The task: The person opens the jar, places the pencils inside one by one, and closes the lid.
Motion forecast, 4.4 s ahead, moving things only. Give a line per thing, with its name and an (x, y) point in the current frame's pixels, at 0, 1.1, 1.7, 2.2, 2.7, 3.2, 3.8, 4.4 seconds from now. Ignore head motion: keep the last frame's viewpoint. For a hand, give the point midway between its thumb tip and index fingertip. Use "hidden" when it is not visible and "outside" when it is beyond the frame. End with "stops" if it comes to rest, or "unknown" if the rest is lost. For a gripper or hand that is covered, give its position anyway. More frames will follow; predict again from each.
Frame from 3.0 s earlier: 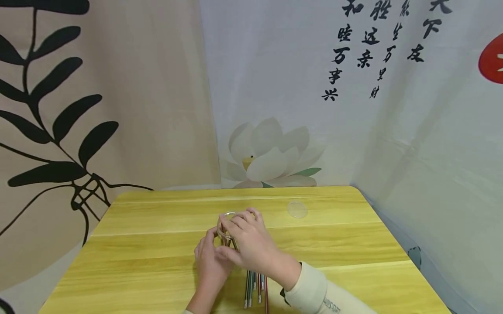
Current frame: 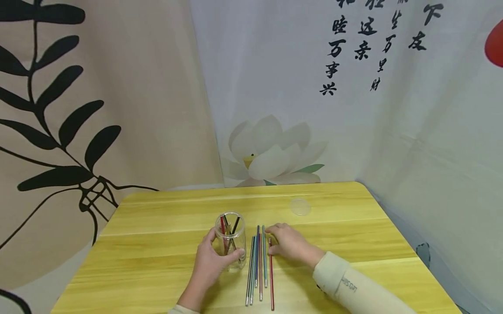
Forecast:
red pencil: (271, 274) (298, 264) (258, 183) (239, 201) (230, 227) hidden hidden hidden
teal pencil: (265, 256) (265, 256) (265, 256) (265, 256) (265, 256) (261, 253) (274, 255) (274, 241)
right hand: (262, 241) (275, 233) (270, 169) (232, 207) (231, 205) (255, 253) (267, 238) (260, 224)

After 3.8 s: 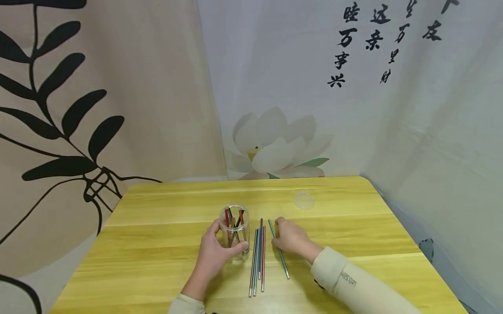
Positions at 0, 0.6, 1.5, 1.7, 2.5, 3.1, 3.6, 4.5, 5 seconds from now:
teal pencil: (279, 249) (279, 235) (252, 190) (253, 180) (240, 222) (240, 227) hidden hidden hidden
red pencil: (263, 259) (263, 259) (263, 259) (263, 259) (263, 259) (263, 259) (263, 259) (260, 260) (276, 253)
teal pencil: (256, 262) (256, 262) (256, 262) (256, 262) (256, 262) (256, 262) (256, 262) (255, 262) (273, 256)
left hand: (235, 230) (234, 230) (235, 230) (234, 230) (237, 236) (236, 243) stops
right hand: (270, 231) (264, 218) (256, 167) (257, 161) (232, 206) (237, 208) (265, 230) (249, 238) (263, 233)

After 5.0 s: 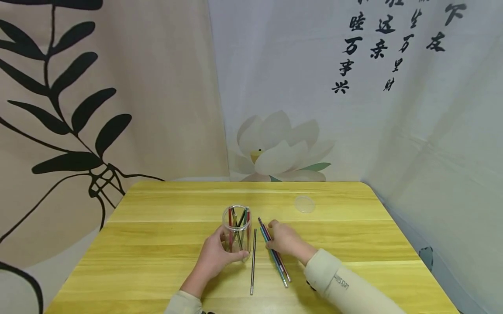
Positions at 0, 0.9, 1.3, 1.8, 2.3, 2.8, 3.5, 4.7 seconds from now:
dark purple pencil: (272, 246) (286, 223) (284, 191) (267, 177) (253, 200) (253, 200) (256, 188) (237, 225)
red pencil: (277, 255) (289, 245) stops
teal pencil: (273, 257) (287, 249) stops
right hand: (264, 234) (277, 216) (282, 177) (257, 180) (245, 198) (245, 199) (251, 182) (274, 229)

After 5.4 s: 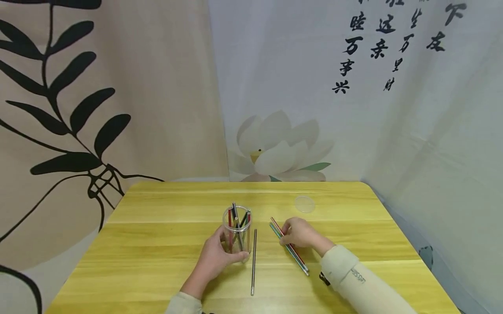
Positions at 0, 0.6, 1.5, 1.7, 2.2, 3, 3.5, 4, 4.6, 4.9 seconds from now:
red pencil: (289, 243) (276, 210) (247, 214) (246, 226) hidden hidden hidden hidden hidden hidden
right hand: (278, 237) (267, 201) (240, 210) (240, 210) (241, 211) (238, 211) (282, 212) (306, 222) (293, 234) (286, 239)

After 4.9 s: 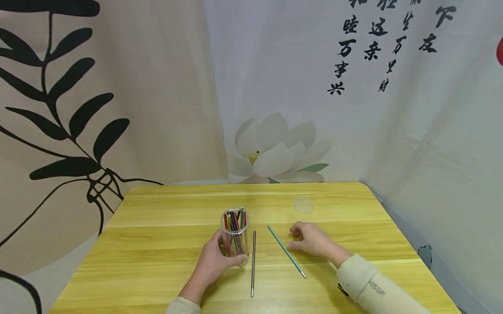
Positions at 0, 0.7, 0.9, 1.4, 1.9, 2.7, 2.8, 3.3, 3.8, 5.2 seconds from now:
teal pencil: (287, 251) (287, 252) (287, 252) (287, 252) (286, 252) (285, 252) (285, 252) (277, 224) (245, 207) hidden
black pencil: (254, 263) (254, 263) (254, 263) (254, 263) (254, 263) (254, 263) (254, 263) (254, 263) (254, 263) (281, 260)
right hand: (285, 239) (276, 246) (277, 244) (277, 243) (276, 243) (275, 247) (275, 248) (270, 226) (237, 204) (260, 250)

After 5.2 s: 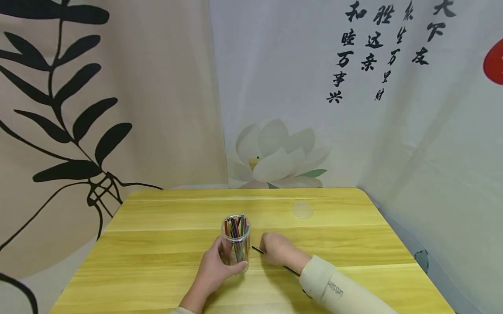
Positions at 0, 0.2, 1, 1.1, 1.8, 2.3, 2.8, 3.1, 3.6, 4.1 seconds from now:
black pencil: (281, 264) (279, 259) (241, 210) (237, 223) hidden hidden hidden hidden hidden hidden
right hand: (260, 254) (260, 242) (240, 190) (233, 203) (223, 223) (229, 216) (231, 220) (227, 219) (216, 225) (221, 222)

